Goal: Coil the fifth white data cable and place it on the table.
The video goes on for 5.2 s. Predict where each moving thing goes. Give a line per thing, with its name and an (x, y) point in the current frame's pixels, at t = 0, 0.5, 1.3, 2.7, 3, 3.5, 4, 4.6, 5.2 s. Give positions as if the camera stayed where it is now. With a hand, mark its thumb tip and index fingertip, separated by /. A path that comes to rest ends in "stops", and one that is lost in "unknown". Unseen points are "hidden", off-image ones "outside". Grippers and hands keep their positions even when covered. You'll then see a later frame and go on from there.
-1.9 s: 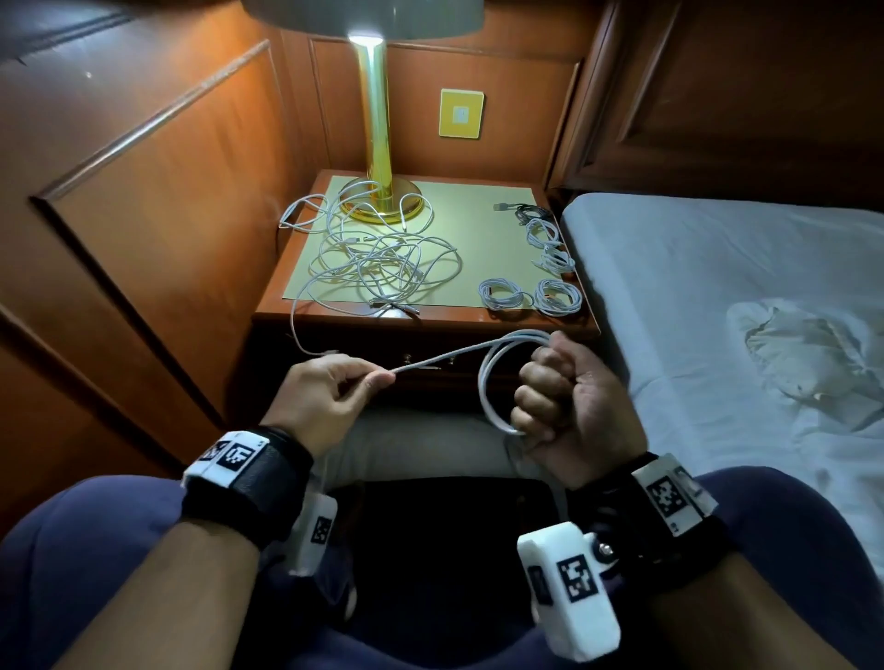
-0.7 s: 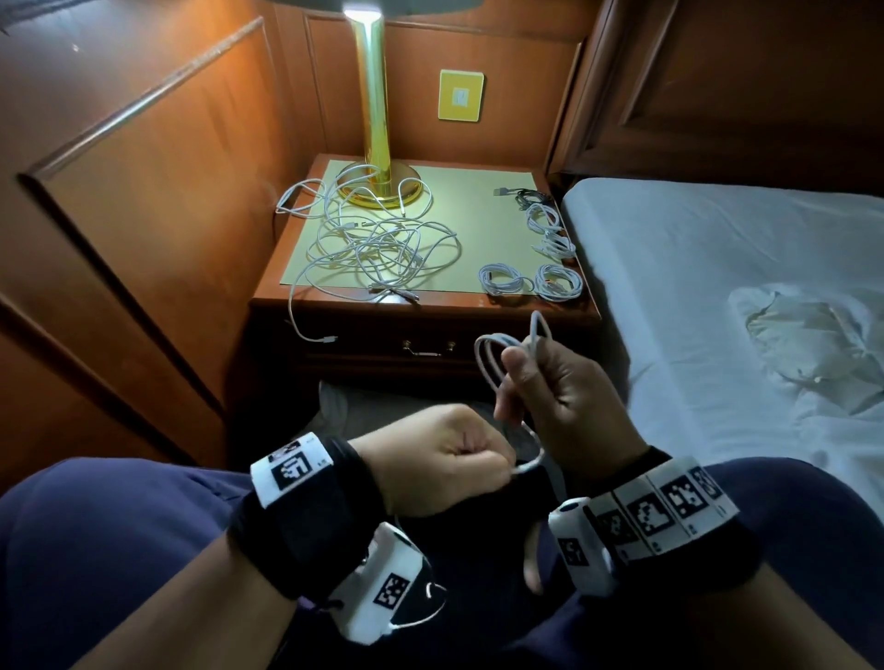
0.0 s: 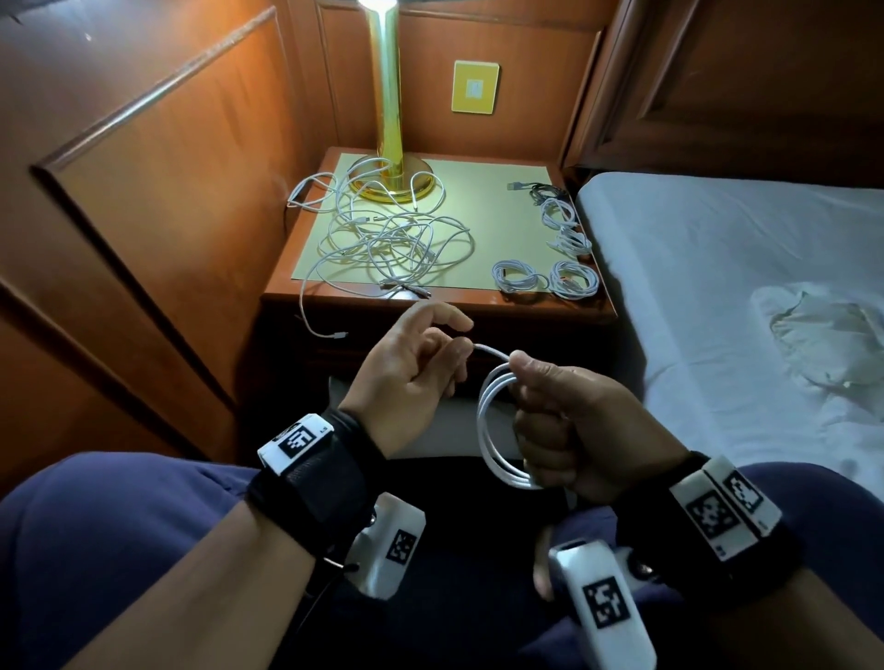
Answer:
white data cable: (489, 401) (498, 402) (506, 389) (519, 383) (526, 364) (574, 352) (582, 357) (568, 362) (518, 398)
left hand: (464, 342)/(464, 335) (474, 345)/(498, 376) (482, 410)/(495, 368) (470, 351)/(465, 347) (548, 471)/(557, 456) (541, 518)/(535, 554) (538, 499)/(542, 511) (506, 475)/(498, 483) (500, 412)/(493, 418)
right hand: (519, 353)/(561, 402) (534, 340)/(571, 398) (552, 324)/(568, 395) (596, 313)/(607, 371) (619, 312)/(616, 362) (674, 294)/(666, 343) (674, 289)/(667, 343) (642, 295)/(637, 350) (534, 341)/(536, 412)

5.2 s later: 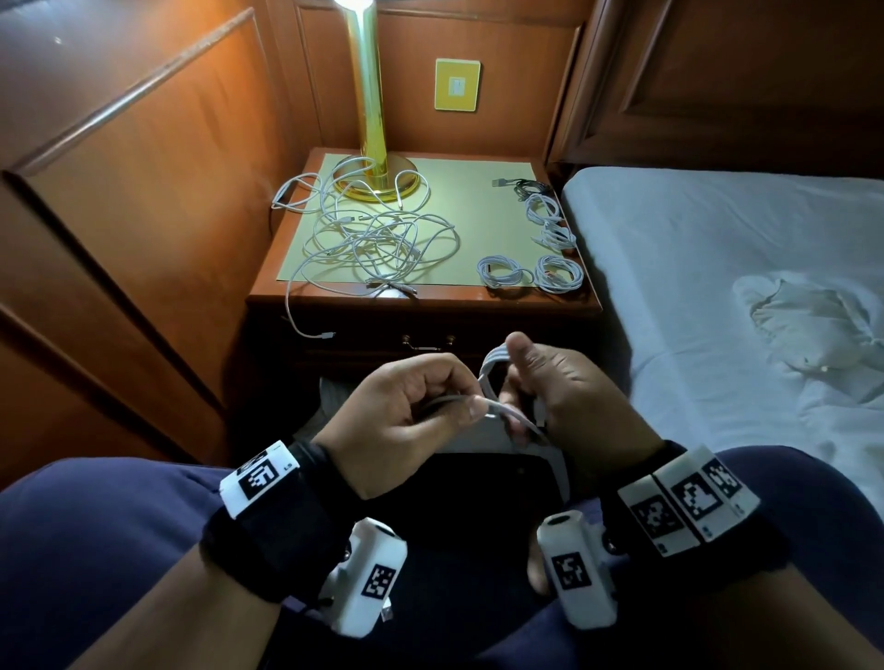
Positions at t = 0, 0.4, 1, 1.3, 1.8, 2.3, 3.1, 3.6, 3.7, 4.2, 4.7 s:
white data cable: (499, 390) (475, 412) (527, 354) (526, 356) (515, 369) (491, 400) (488, 395) (487, 391) (487, 390) (495, 383) (492, 375)
left hand: (481, 404)/(475, 411) (460, 366)/(451, 369) (435, 377)/(446, 387) (462, 407)/(455, 413) (505, 430)/(506, 432) (438, 360)/(444, 358) (453, 374)/(470, 383) (486, 394)/(468, 360) (482, 386)/(464, 347) (486, 400)/(465, 345) (480, 381)/(485, 366)
right hand: (513, 333)/(517, 403) (485, 352)/(496, 415) (613, 295)/(626, 349) (618, 292)/(619, 340) (538, 326)/(525, 371) (495, 357)/(528, 421) (529, 325)/(564, 381) (519, 328)/(543, 394) (518, 327)/(541, 391) (534, 318)/(545, 393) (522, 314)/(523, 389)

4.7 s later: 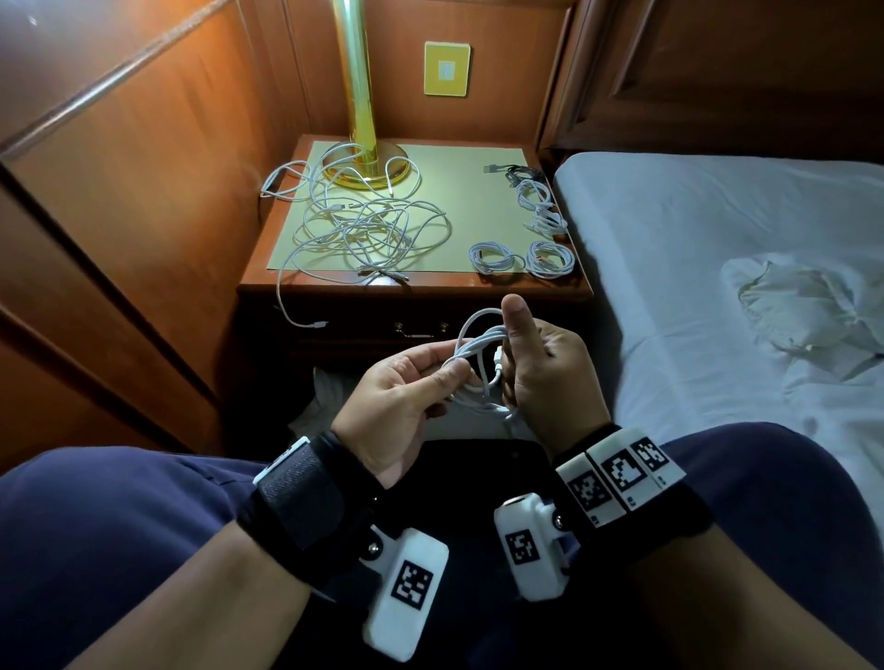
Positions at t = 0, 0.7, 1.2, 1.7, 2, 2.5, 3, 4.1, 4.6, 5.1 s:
white data cable: (482, 356) (463, 369) (473, 359) (475, 356) (473, 359) (466, 365) (469, 356) (467, 202) (471, 193) (476, 195)
left hand: (470, 362)/(476, 348) (462, 416)/(479, 368) (439, 389)/(444, 362) (453, 392)/(454, 390) (463, 384)/(465, 373) (468, 385)/(469, 402) (447, 357)/(449, 365) (453, 187)/(458, 204) (462, 203)/(460, 197) (437, 205)/(447, 209)
right hand: (511, 295)/(513, 370) (489, 310)/(475, 368) (511, 301)/(518, 358) (530, 291)/(521, 350) (517, 300)/(497, 362) (502, 306)/(495, 358) (498, 311)/(497, 349) (488, 178)/(482, 198) (491, 176)/(489, 192) (498, 190)/(496, 202)

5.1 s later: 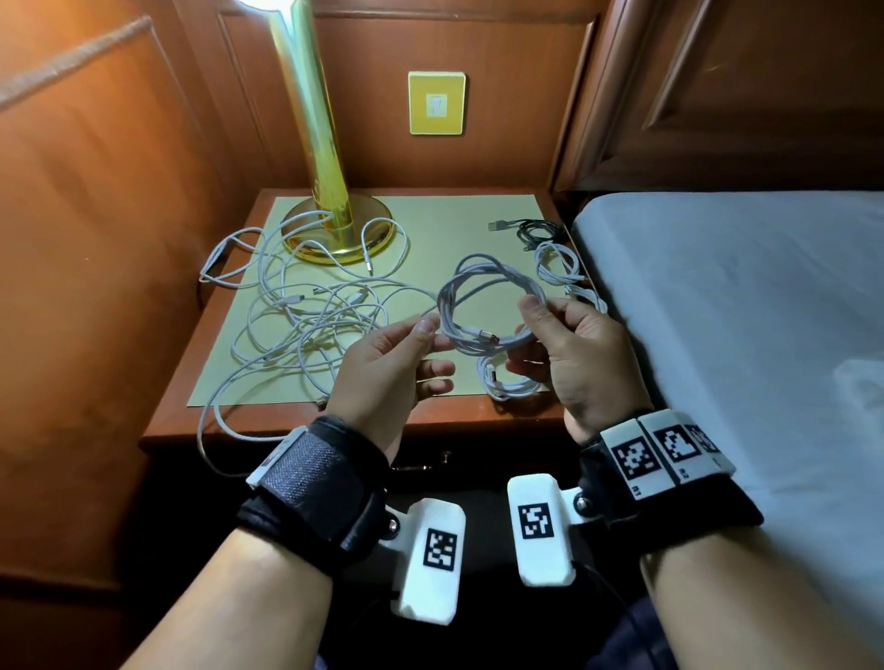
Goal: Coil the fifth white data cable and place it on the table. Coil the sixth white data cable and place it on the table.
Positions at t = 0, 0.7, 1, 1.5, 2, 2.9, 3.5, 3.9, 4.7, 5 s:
white data cable: (488, 305) (510, 302) (500, 307) stops
white data cable: (293, 344) (293, 344) (293, 344) (293, 344) (293, 344) (298, 348) (275, 340) (288, 365) (304, 386) (280, 433)
left hand: (428, 325)/(445, 325) (458, 305)/(466, 309) (473, 302)/(480, 314) (466, 306)/(477, 315) (405, 355)/(419, 362) (227, 392)/(221, 381) (188, 364)/(193, 363) (171, 396)/(200, 391) (95, 336)/(59, 390) (195, 366)/(172, 365)
right hand: (520, 298)/(517, 314) (528, 280)/(552, 283) (515, 289)/(539, 297) (521, 290)/(538, 317) (500, 289)/(510, 306) (348, 343)/(353, 363) (319, 321)/(340, 280) (278, 301)/(277, 301) (437, 286)/(415, 311) (264, 379)/(315, 432)

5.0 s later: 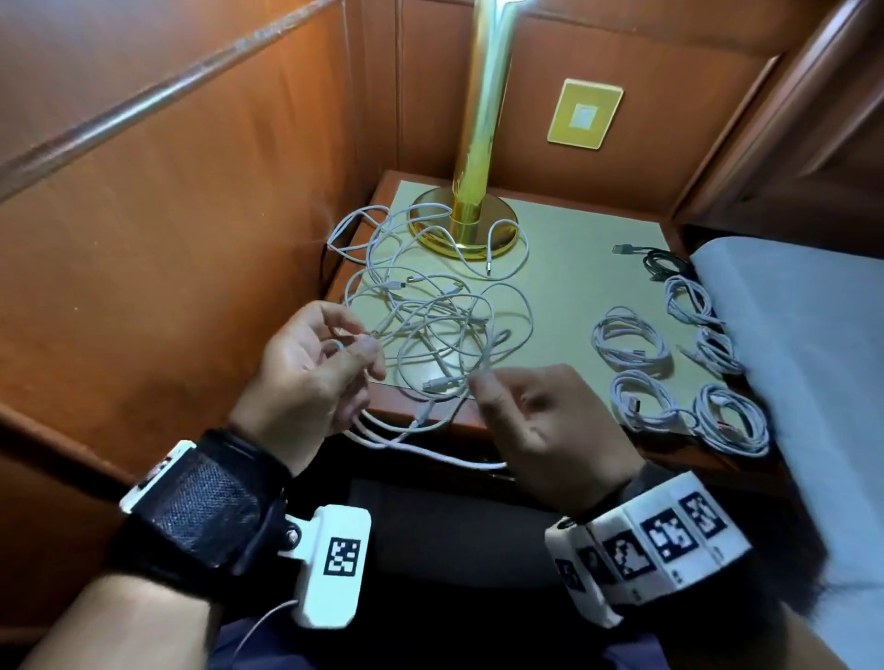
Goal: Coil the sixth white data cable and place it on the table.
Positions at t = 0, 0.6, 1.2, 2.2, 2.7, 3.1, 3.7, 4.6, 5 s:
white data cable: (428, 421) (416, 414) (406, 390) (449, 357) (533, 648) (581, 607) (637, 629) outside outside
left hand: (377, 341)/(361, 336) (418, 386)/(436, 389) (356, 330)/(382, 327) (400, 370)/(410, 360) outside/(543, 653) outside outside outside outside
right hand: (475, 372)/(507, 435) (421, 430)/(477, 463) (486, 345)/(481, 334) (571, 283)/(568, 288) outside outside outside outside outside

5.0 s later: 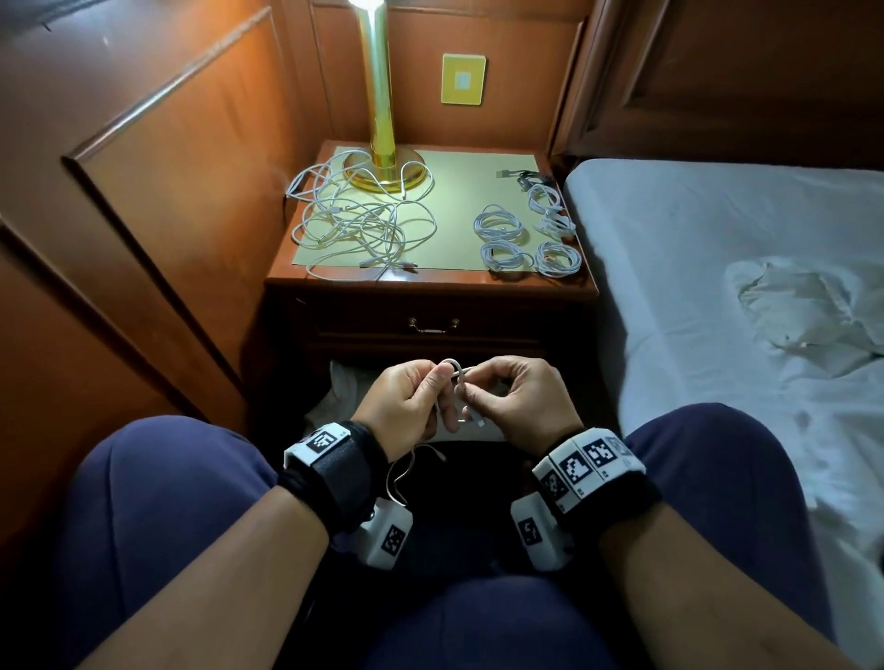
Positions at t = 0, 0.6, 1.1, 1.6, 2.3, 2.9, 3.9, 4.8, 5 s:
white data cable: (453, 390) (465, 385) (449, 384) (463, 380) (510, 317) (471, 389) (465, 387) (459, 389) (469, 375)
left hand: (445, 362)/(449, 399) (439, 367)/(446, 382) (436, 358)/(442, 371) (436, 361)/(442, 366) (402, 363)/(401, 364) (456, 395)/(457, 399) (434, 351)/(446, 369) (442, 391)/(434, 366) (429, 370)/(421, 367)
right hand: (460, 388)/(465, 388) (478, 378)/(492, 360) (475, 367)/(461, 379) (491, 353)/(479, 375) (558, 314)/(538, 326) (481, 368)/(475, 391) (505, 334)/(504, 379) (483, 348)/(484, 382) (489, 341)/(493, 376)

